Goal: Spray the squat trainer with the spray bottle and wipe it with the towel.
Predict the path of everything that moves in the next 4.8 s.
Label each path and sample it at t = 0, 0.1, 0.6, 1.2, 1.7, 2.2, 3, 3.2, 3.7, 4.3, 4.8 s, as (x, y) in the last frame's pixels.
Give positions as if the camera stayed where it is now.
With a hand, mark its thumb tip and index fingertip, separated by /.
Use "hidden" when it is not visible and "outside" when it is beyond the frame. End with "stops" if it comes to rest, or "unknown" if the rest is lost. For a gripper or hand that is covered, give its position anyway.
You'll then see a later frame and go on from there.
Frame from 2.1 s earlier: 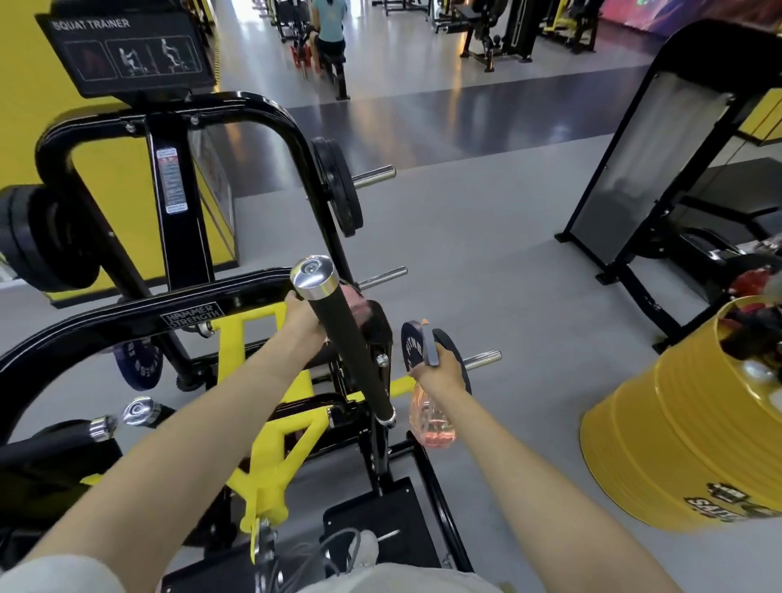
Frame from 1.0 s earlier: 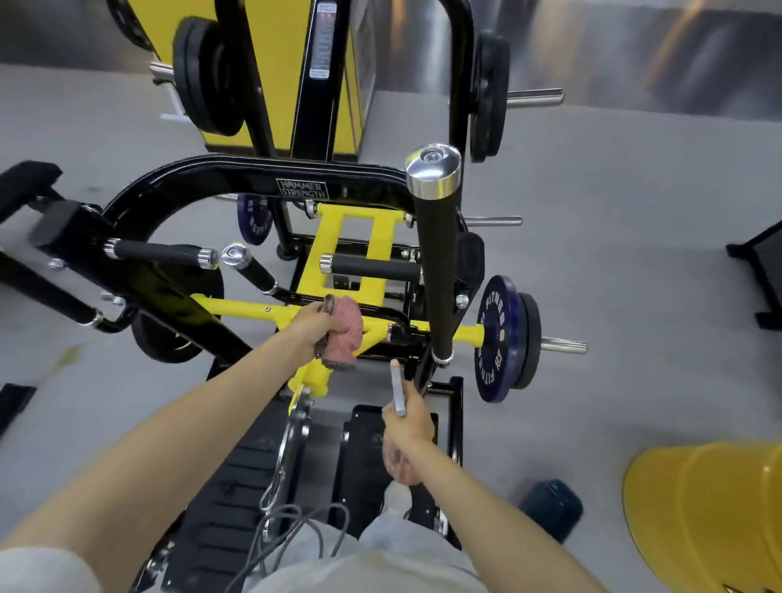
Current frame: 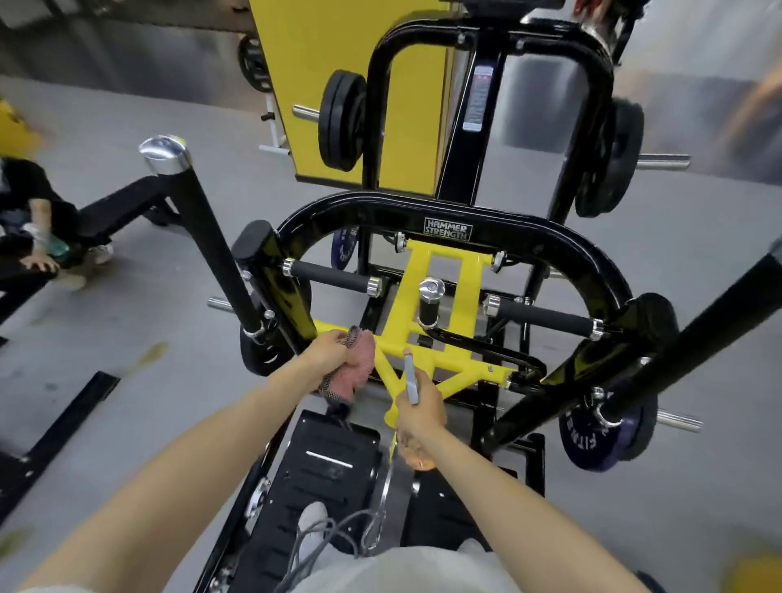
pink spray bottle: (414, 430) (390, 416) (319, 350) (256, 313) (252, 342) (255, 386) (256, 399) (261, 352) (253, 237) (216, 198) (235, 206)
pink towel: (351, 366) (323, 355) (242, 348) (157, 302) (158, 309) (182, 325) (180, 326) (181, 301) (197, 248) (208, 243) (211, 228)
left hand: (357, 364)/(355, 345) (328, 352)/(332, 340) (246, 341)/(251, 334) (158, 269)/(160, 278) (161, 290)/(160, 292) (187, 306)/(188, 311) (184, 310)/(186, 313) (182, 289)/(189, 288) (204, 234)/(204, 239) (212, 222)/(215, 229) (216, 226)/(220, 233)
right hand: (404, 392)/(404, 367) (379, 378)/(378, 355) (312, 324)/(302, 308) (223, 274)/(202, 249) (229, 291)/(219, 276) (241, 344)/(234, 333) (252, 359)/(250, 346) (270, 319)/(265, 301) (261, 194)/(257, 188) (211, 165)/(231, 160) (214, 220)/(249, 210)

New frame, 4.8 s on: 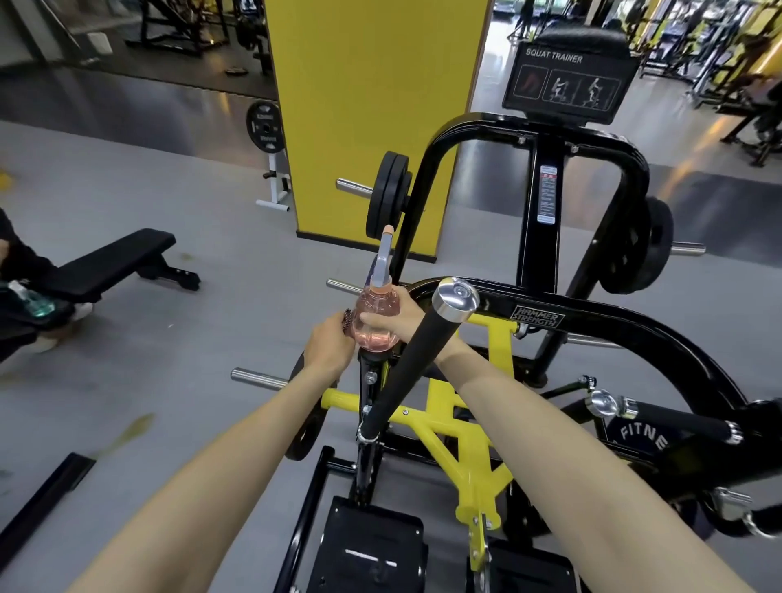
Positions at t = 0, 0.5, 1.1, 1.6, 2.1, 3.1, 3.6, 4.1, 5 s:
pink spray bottle: (378, 308) (379, 314) (392, 320) stops
pink towel: (348, 330) (339, 342) (402, 334) (470, 307) (486, 309) (466, 348) (438, 278) (449, 299) (425, 364)
left hand: (355, 329)/(357, 336) (349, 327)/(334, 331) (396, 320)/(418, 304) (460, 283)/(482, 289) (461, 323)/(487, 305) (433, 271)/(438, 289) (490, 304)/(483, 298) (459, 343)/(461, 330) (395, 356)/(424, 327)
right hand: (357, 323)/(372, 306) (402, 318)/(402, 319) (465, 296)/(435, 308) (472, 324)/(449, 324) (456, 346)/(447, 323) (432, 330)/(433, 313) (437, 335)/(440, 323) (442, 338)/(439, 312) (439, 256)/(415, 243)

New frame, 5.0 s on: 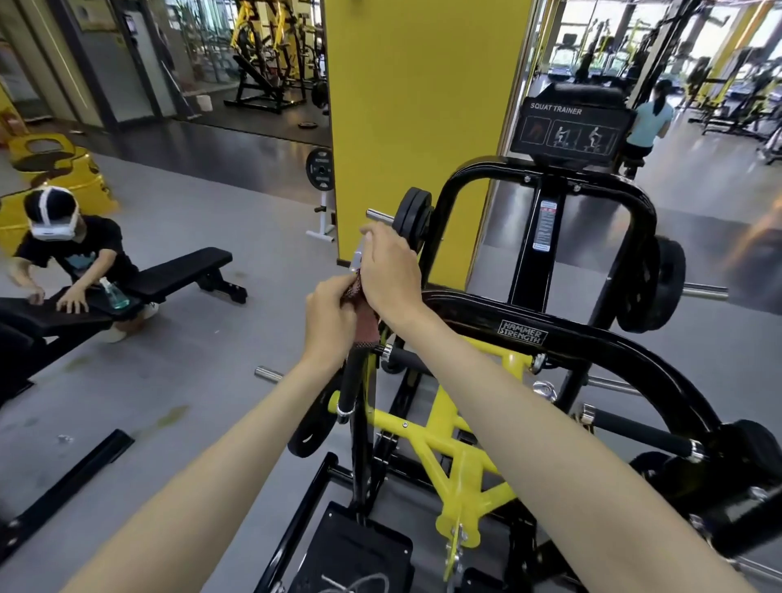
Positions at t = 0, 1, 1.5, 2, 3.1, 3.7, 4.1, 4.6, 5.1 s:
pink towel: (364, 318) (327, 417) (337, 414) (350, 348) (347, 306) (332, 378) (326, 402) (327, 392) (334, 354)
left hand: (341, 308)/(366, 290) (331, 393)/(339, 399) (332, 382)/(340, 384) (339, 319)/(355, 315) (350, 282)/(372, 291) (332, 363)/(359, 370) (349, 395)/(353, 402) (344, 380)/(351, 391) (351, 340)/(369, 342)
right hand: (373, 233)/(363, 227) (379, 240)/(365, 224) (380, 241)/(361, 241) (377, 246)/(361, 255) (376, 231)/(355, 233) (362, 253)/(364, 254) (363, 257)/(365, 259) stops

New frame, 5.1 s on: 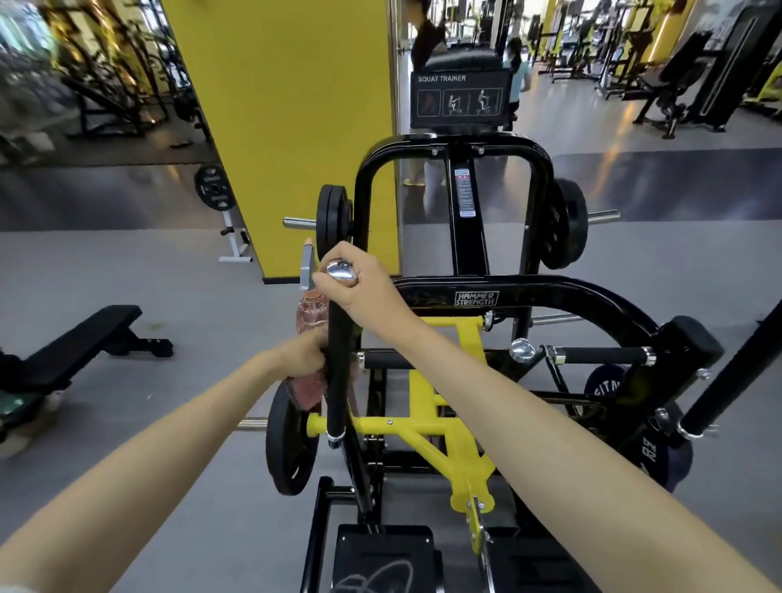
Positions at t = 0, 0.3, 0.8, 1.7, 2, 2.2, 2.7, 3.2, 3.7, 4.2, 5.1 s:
pink towel: (310, 383) (304, 346) (299, 302) (376, 290) (358, 320) (358, 336) (349, 412) (357, 448) (341, 440) (349, 363) (330, 305)
left hand: (324, 361)/(344, 358) (317, 316)/(347, 311) (304, 274)/(327, 250) (345, 237)/(344, 266) (345, 231)/(356, 248) (341, 234)/(353, 240) (338, 237)/(365, 247) (340, 240)/(366, 256) (341, 243)/(367, 259) (347, 244)/(372, 256) (348, 229)/(371, 243)
right hand: (317, 276)/(325, 277) (316, 276)/(324, 281) (325, 257)/(331, 235) (379, 270)/(381, 262) (367, 290)/(359, 290) (369, 310)/(357, 311) (361, 377)/(350, 381) (355, 418)/(351, 428) (348, 422)/(348, 419) (351, 338)/(352, 337) (326, 328)/(322, 313)

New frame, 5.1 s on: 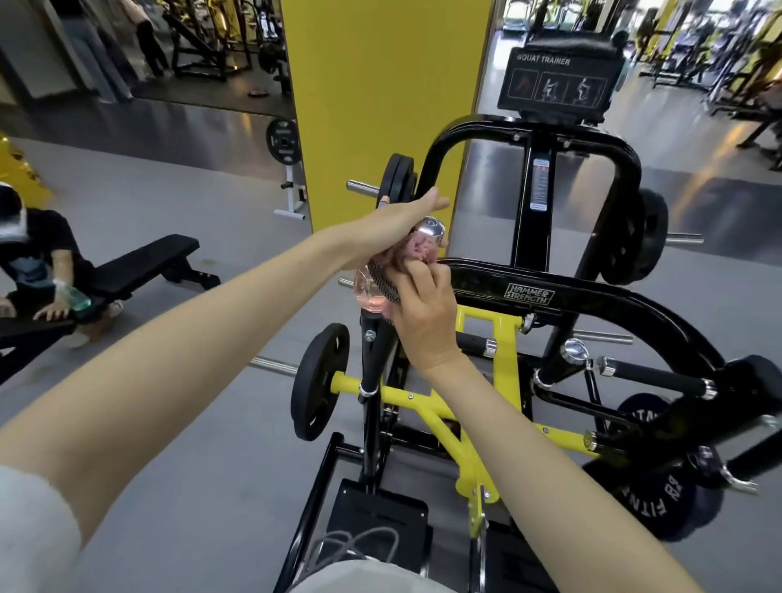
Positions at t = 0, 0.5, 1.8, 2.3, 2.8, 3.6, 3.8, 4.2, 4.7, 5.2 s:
pink towel: (403, 260) (376, 337) (348, 421) (361, 382) (357, 395) (394, 383) (393, 391) (345, 388) (359, 387) (360, 383)
left hand: (441, 187)/(456, 207) (337, 299)/(352, 318) (356, 399)/(354, 411) (359, 373)/(372, 372) (356, 378)/(365, 382) (395, 399)/(398, 400) (393, 399)/(392, 390) (343, 395)/(347, 375) (362, 386)/(363, 393) (343, 396)/(371, 379)
right hand: (395, 281)/(394, 266) (388, 356)/(372, 339) (355, 427)/(345, 419) (369, 369)/(378, 362) (367, 369)/(377, 363) (409, 389)/(405, 375) (417, 390)/(417, 381) (377, 384)/(387, 371) (363, 382)/(371, 376) (363, 382)/(373, 372)

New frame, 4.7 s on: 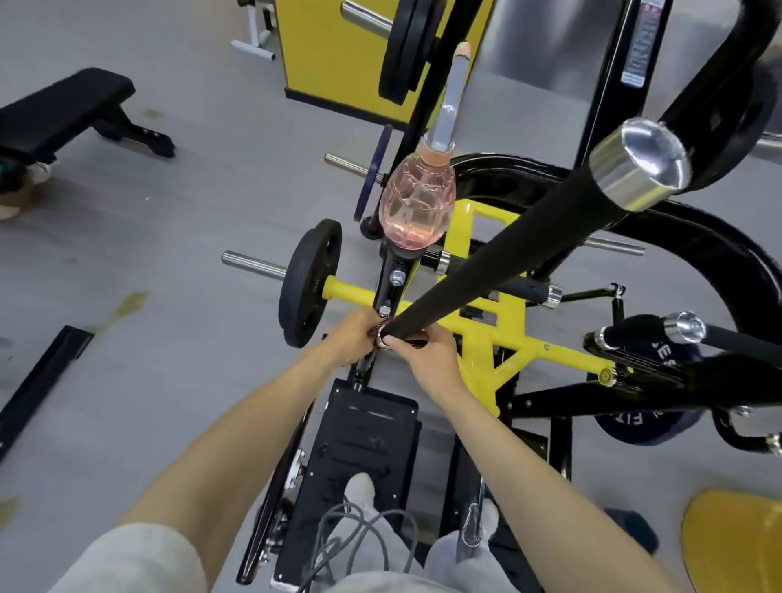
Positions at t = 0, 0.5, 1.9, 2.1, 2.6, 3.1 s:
pink towel: (376, 335) (373, 321) (382, 361) (382, 363) (412, 392) (402, 352)
left hand: (381, 334)/(382, 343) (352, 335)/(386, 316) (381, 361)/(383, 345) (379, 360)/(382, 348) (406, 397)/(413, 390) (375, 350)/(382, 335)
right hand: (386, 338)/(395, 327) (388, 338)/(400, 324) (385, 341)/(395, 329) (386, 340)/(394, 330) (395, 366)/(396, 369) (395, 343)/(400, 329)

